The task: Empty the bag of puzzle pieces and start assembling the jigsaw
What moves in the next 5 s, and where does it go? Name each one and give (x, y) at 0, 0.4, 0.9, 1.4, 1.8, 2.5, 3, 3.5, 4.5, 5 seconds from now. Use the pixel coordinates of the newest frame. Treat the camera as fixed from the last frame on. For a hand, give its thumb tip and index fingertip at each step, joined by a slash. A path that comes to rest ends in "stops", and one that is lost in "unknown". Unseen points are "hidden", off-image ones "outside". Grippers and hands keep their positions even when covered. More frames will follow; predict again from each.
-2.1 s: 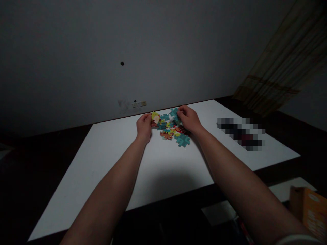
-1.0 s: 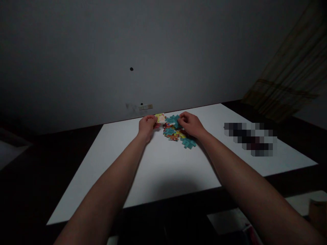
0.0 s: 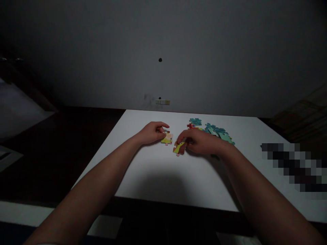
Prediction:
brown puzzle piece with yellow stripe: (180, 148) (178, 149) (173, 151) (173, 151) (174, 151) (173, 151) (173, 151) (173, 151) (163, 157) (163, 157)
left hand: (166, 135)/(169, 130) (164, 137)/(168, 135) (164, 137)/(169, 132) (166, 136)/(168, 133) (171, 135)/(172, 133) (170, 138)/(172, 134) (164, 130)/(166, 129) (171, 140)/(170, 130) (162, 156)/(170, 132) (164, 155)/(170, 132)
right hand: (189, 147)/(177, 145) (186, 152)/(175, 142) (174, 154)/(174, 148) (188, 146)/(180, 140) (182, 155)/(177, 145) (181, 155)/(176, 146) (192, 136)/(188, 133) (193, 135)/(194, 129) (201, 129)/(200, 126) (194, 129)/(191, 126)

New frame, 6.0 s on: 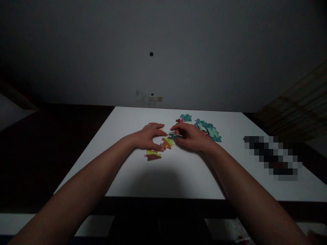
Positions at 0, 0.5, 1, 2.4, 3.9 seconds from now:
pink and yellow puzzle piece with teal back: (173, 136) (176, 140) (179, 140) hidden hidden
left hand: (163, 152)/(167, 137) (162, 150)/(166, 138) (155, 145)/(163, 140) (153, 138)/(156, 131) (153, 139)/(154, 131)
right hand: (177, 140)/(170, 133) (178, 144)/(172, 137) (184, 146)/(174, 137) (168, 152)/(164, 143) (163, 144)/(165, 142)

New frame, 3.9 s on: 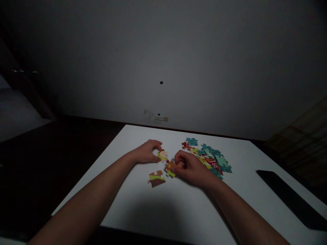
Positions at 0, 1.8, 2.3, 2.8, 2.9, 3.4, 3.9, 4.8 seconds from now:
orange and yellow puzzle piece: (171, 169) (174, 160) (172, 162) (171, 164) (170, 163) (168, 161) stops
left hand: (159, 161)/(161, 152) (162, 164)/(163, 154) (159, 166)/(163, 156) (168, 161)/(166, 159) (167, 161)/(166, 158) (163, 156)/(163, 156) (162, 155)/(165, 155) (162, 160)/(165, 153)
right hand: (169, 168)/(172, 165) (175, 155)/(175, 153) (173, 158)/(172, 156) (185, 151)/(179, 148) (190, 150)/(183, 148) (193, 154)/(186, 157) (184, 164)/(182, 162) (180, 162)/(175, 152)

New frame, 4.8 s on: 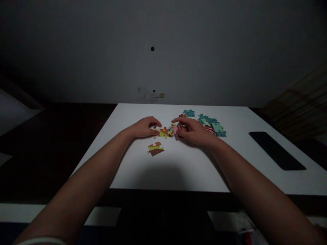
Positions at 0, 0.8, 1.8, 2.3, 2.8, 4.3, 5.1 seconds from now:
pink and yellow puzzle piece with teal back: (175, 130) (171, 137) (159, 147) (161, 136) (165, 129) hidden (164, 142)
right hand: (176, 133)/(171, 124) (172, 134)/(167, 127) (163, 145)/(156, 140) (165, 138)/(165, 131) (165, 134)/(170, 132) unknown

